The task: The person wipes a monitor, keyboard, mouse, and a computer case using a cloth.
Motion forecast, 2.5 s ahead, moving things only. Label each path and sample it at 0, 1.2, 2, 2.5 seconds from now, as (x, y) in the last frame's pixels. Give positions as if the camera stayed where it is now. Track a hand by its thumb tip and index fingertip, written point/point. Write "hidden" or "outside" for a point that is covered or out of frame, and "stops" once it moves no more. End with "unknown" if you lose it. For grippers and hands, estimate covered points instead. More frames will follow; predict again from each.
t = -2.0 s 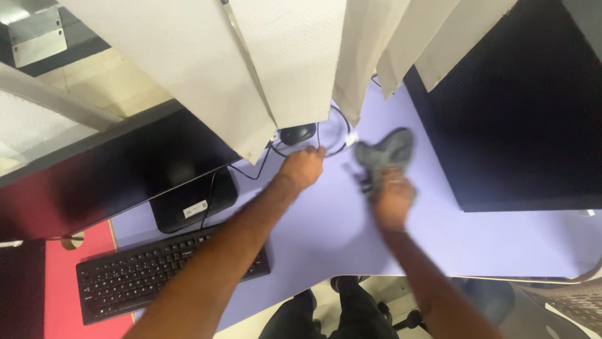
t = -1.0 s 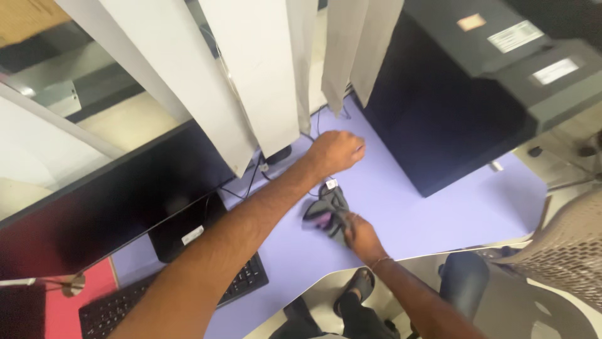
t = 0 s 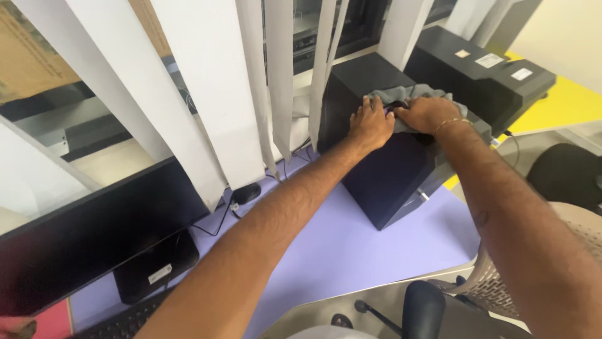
grey and purple cloth: (414, 97) (399, 82) (374, 64) (371, 65)
left hand: (390, 115)/(374, 98) (374, 63)/(354, 64) (346, 57)/(350, 36) (348, 43)/(348, 51)
right hand: (396, 111)/(405, 106) (367, 107)/(374, 86) (352, 63)/(368, 47) (351, 52)/(366, 51)

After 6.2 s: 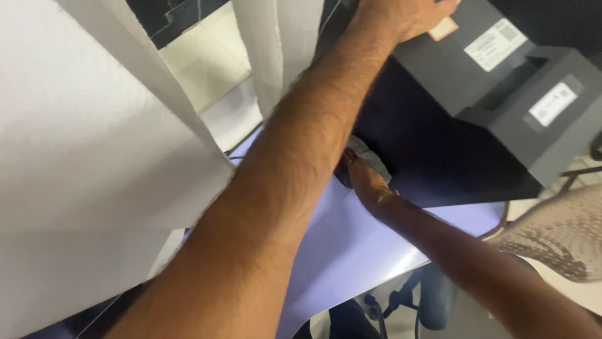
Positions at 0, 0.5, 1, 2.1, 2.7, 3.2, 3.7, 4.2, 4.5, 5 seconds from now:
grey and purple cloth: (365, 160) (488, 83) (490, 63) (522, 113) (518, 101) (558, 123) (525, 112) (530, 98) (516, 103) (515, 109)
right hand: (355, 173)/(343, 157) (434, 141)/(479, 64) (487, 38)/(530, 24) (529, 68)/(532, 62) (496, 84)/(529, 61) (476, 136)/(554, 107) (493, 87)/(547, 67) (478, 92)/(538, 64) (515, 88)/(538, 64) (467, 129)/(493, 92)

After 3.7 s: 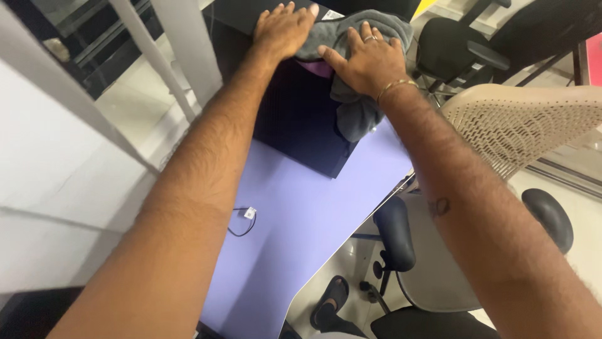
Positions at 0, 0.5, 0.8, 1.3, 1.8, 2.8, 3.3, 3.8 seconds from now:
grey and purple cloth: (357, 61) (350, 50) (348, 58) (338, 58) (330, 140) (290, 139) (290, 151) (284, 157)
left hand: (314, 14)/(304, 11) (310, 4)/(296, 1) outside/(290, 2) (297, 3)/(292, 12) outside/(288, 2) outside outside outside
right hand: (323, 54)/(353, 28) (313, 60)/(344, 28) (336, 48)/(346, 29) (321, 87)/(318, 55) (342, 160)/(321, 141) (250, 125)/(243, 117) (233, 138)/(226, 126) (264, 155)/(256, 141)

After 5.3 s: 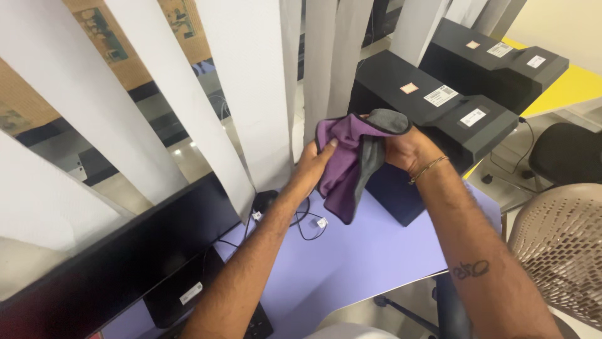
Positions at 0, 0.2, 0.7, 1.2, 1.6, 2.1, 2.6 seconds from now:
grey and purple cloth: (356, 155) (354, 172) (355, 182) (353, 143) (353, 157) (354, 159) (360, 156)
left hand: (337, 143)/(340, 143) (336, 144)/(338, 144) (339, 160)/(342, 157) (327, 157)/(323, 138) (314, 141)/(313, 130) (296, 150)/(308, 136) (319, 138)/(323, 143)
right hand: (373, 113)/(360, 118) (378, 142)/(358, 158) (364, 169)/(361, 163) (379, 143)/(377, 125) (403, 149)/(389, 125) (403, 136)/(393, 130) (405, 135)/(397, 137)

